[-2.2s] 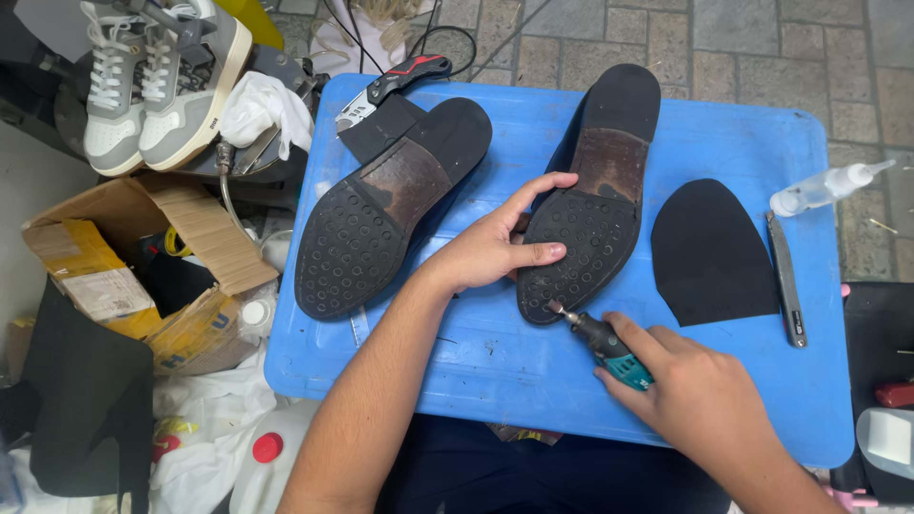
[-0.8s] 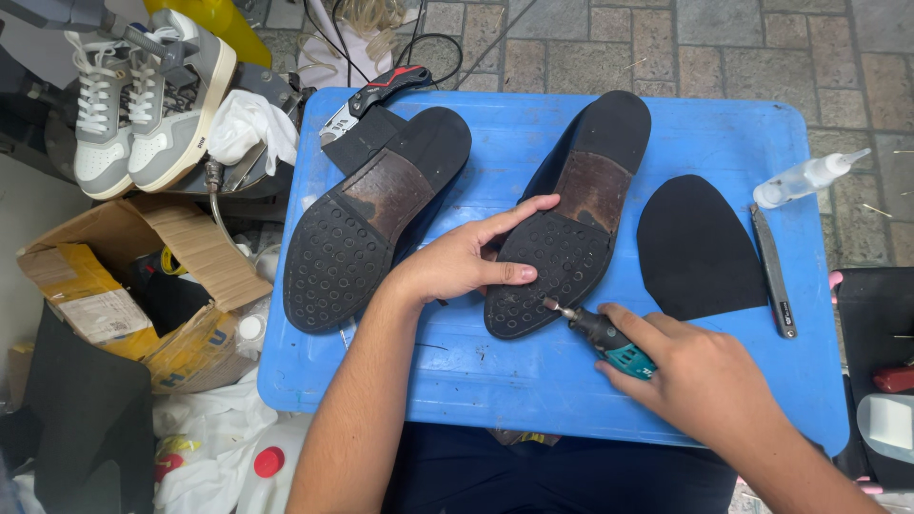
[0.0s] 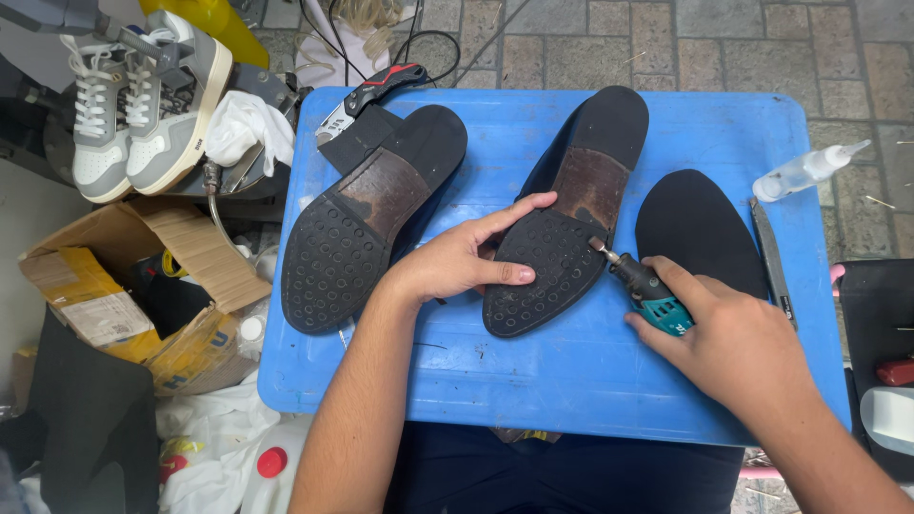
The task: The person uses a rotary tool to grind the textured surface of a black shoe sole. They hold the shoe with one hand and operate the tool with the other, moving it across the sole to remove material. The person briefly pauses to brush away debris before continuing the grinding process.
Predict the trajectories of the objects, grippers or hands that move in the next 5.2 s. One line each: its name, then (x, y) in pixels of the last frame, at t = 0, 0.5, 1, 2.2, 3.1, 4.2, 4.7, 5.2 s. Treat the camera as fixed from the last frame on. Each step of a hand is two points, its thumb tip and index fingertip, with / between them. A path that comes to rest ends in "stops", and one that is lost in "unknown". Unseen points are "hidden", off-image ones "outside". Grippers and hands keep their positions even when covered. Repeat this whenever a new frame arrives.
black leather dress shoe: (571, 211) (572, 211) (574, 210) (568, 210) (570, 212) (586, 195) stops
teal rotary tool: (663, 310) (652, 323) (654, 318) (646, 345) (647, 336) (665, 255) (655, 260) (659, 262)
left hand: (533, 285)/(552, 194) (534, 285)/(554, 193) (534, 285)/(551, 195) (529, 279)/(543, 187) (531, 280)/(547, 189) (568, 292)/(585, 267) (650, 340)/(606, 290) (654, 342)/(609, 289)
right hand: (632, 325)/(651, 261) (615, 339)/(629, 270) (622, 333)/(632, 263) (612, 354)/(625, 292) (614, 344)/(630, 284) (695, 211)/(644, 191) (679, 218)/(637, 200) (678, 221)/(642, 198)

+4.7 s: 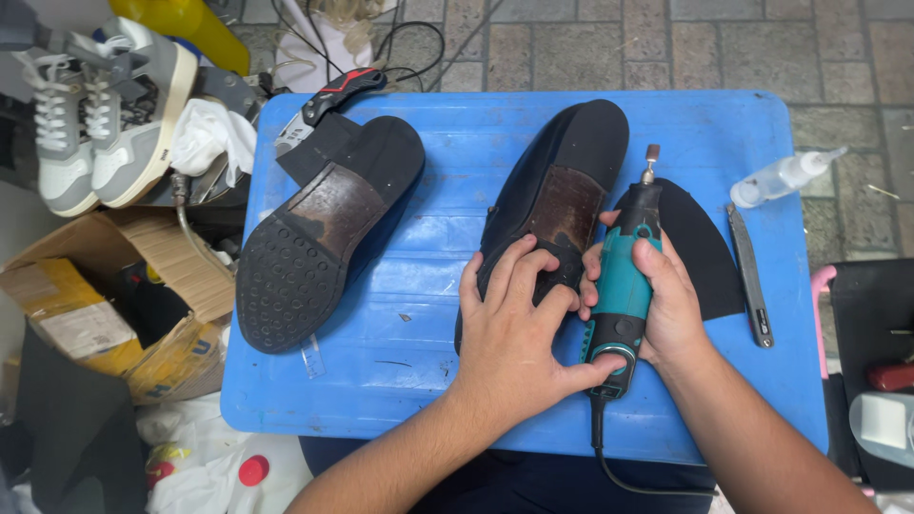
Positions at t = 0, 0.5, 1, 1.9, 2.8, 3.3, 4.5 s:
black leather dress shoe: (554, 211) (556, 213) (566, 221) (450, 288) (490, 283) (489, 301) (478, 288)
teal rotary tool: (624, 283) (628, 285) (641, 291) (715, 306) (686, 339) (696, 371) (667, 374)
left hand: (615, 369)/(571, 315) (620, 371)/(575, 315) (589, 354)/(524, 261) (471, 197)/(463, 143) (506, 349)/(461, 209) (498, 365)/(486, 237) (486, 345)/(460, 224)
right hand: (647, 241)/(608, 216) (645, 244)/(613, 215) (658, 264)/(629, 218) (753, 289)/(697, 244) (663, 334)/(666, 271) (657, 379)/(661, 312) (636, 377)/(635, 311)

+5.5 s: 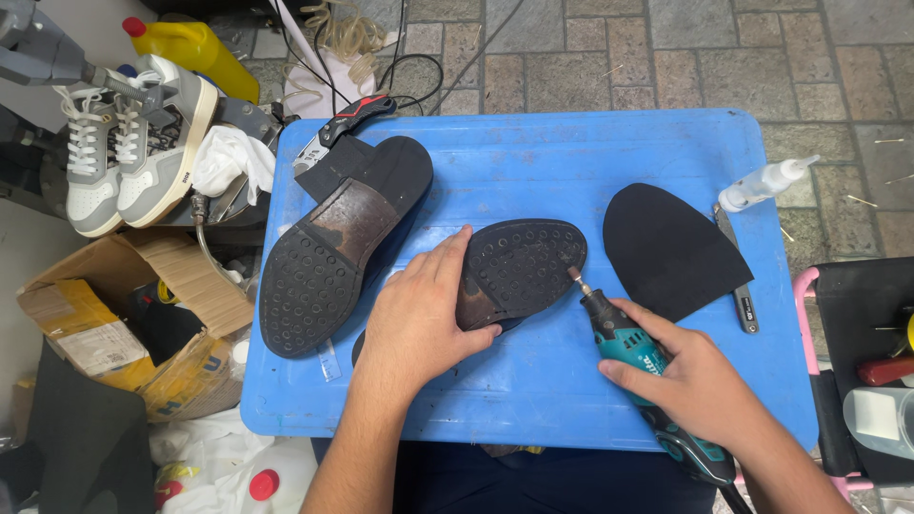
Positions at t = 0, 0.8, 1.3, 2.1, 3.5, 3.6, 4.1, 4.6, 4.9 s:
black leather dress shoe: (480, 288) (492, 283) (543, 298) (429, 434) (438, 489) stops
teal rotary tool: (640, 364) (673, 369) (726, 409) (646, 444) (636, 454) (641, 457) (630, 441) (626, 434) (618, 464)
left hand: (493, 337)/(461, 224) (497, 331)/(473, 215) (540, 341)/(548, 232) (454, 484)/(377, 371) (473, 450)/(478, 400) (470, 445)/(485, 390) (477, 428)/(495, 371) stops
right hand: (602, 373)/(604, 312) (652, 365)/(649, 302) (696, 413)/(715, 338) (632, 451)/(627, 375) (617, 483)/(570, 402) (618, 482)/(577, 406) (611, 471)/(570, 390) (608, 464)/(570, 383) (606, 488)/(554, 410)

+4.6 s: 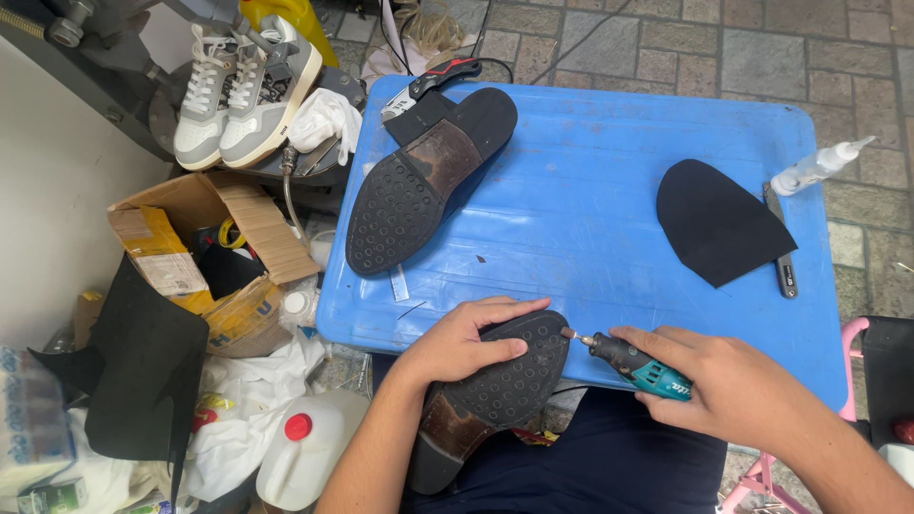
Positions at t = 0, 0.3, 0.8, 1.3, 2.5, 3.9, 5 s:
teal rotary tool: (661, 378) (652, 400) (665, 378) (663, 389) (649, 419) (658, 393) (655, 401)
right hand: (641, 402)/(611, 331) (637, 422)/(595, 349) (651, 398)/(609, 329) (653, 410)/(605, 348) (636, 439)/(590, 370) (639, 414)/(599, 339) (632, 423)/(606, 346)

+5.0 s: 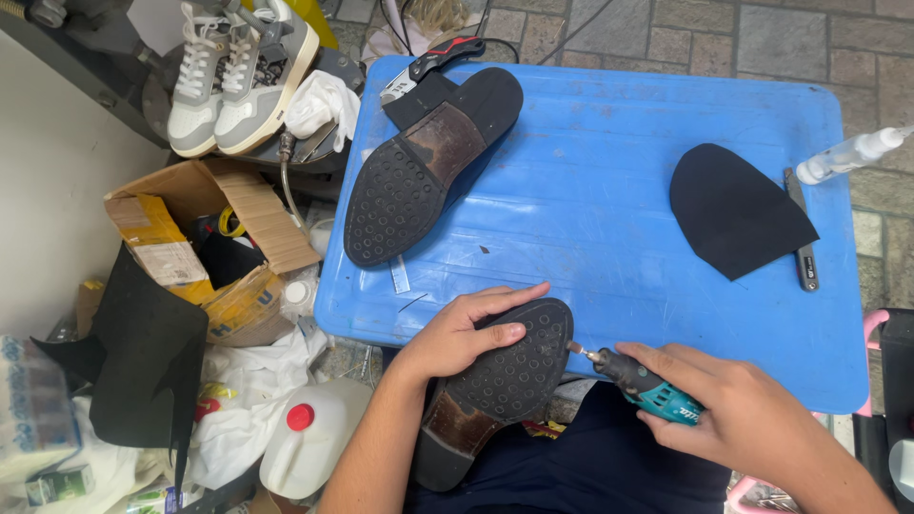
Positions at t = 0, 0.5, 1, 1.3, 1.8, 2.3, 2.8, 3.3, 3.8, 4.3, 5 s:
black leather dress shoe: (487, 390) (488, 395) (489, 394) (488, 395) (491, 394) (492, 395) (494, 394) (495, 390) (501, 370) (513, 380) (512, 374)
teal rotary tool: (667, 400) (659, 399) (653, 429) (650, 437) (651, 430) (652, 428) (643, 452) (666, 431) (691, 396) (679, 396) (668, 406)
left hand: (525, 330)/(546, 290) (525, 334)/(545, 294) (530, 335)/(549, 294) (528, 336)/(548, 294) (525, 331)/(545, 287) (526, 329)/(546, 288) (526, 331)/(545, 288) (526, 305)/(546, 272) (543, 285)/(569, 245) (552, 304)/(570, 255) (549, 304)/(561, 254)
right hand: (642, 422)/(616, 342) (643, 422)/(610, 338) (641, 449)/(600, 369) (641, 461)/(605, 379) (638, 452)/(609, 371) (638, 451)/(610, 367) (630, 479)/(594, 389) (640, 456)/(617, 372) (659, 418)/(646, 335) (653, 425)/(624, 342) (647, 428)/(605, 350)

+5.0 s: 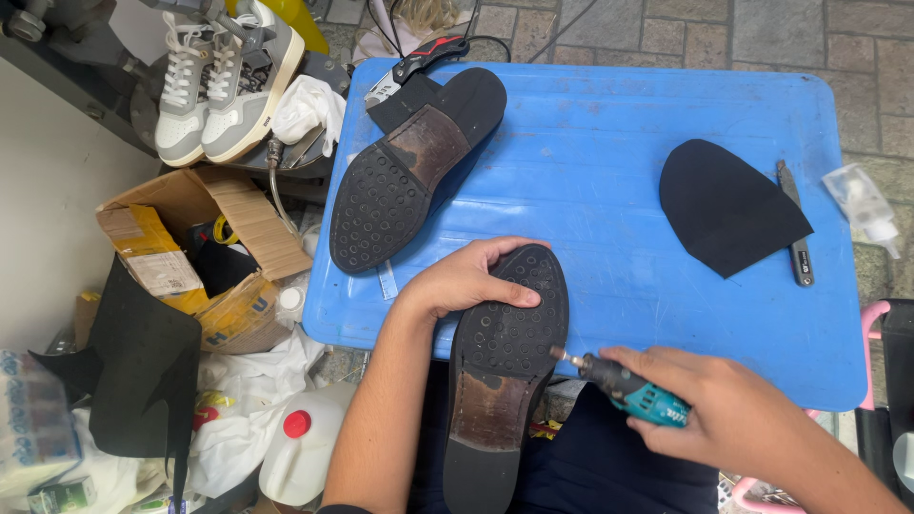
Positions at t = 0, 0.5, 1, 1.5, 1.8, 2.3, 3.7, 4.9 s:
teal rotary tool: (656, 403) (650, 400) (640, 420) (633, 427) (633, 422) (633, 429) (656, 374) (634, 408)
right hand: (635, 425)/(593, 348) (631, 423)/(603, 341) (619, 440)/(587, 361) (618, 448)/(587, 369) (613, 441)/(585, 359) (620, 451)/(588, 370) (628, 397)/(609, 319) (623, 433)/(593, 348)

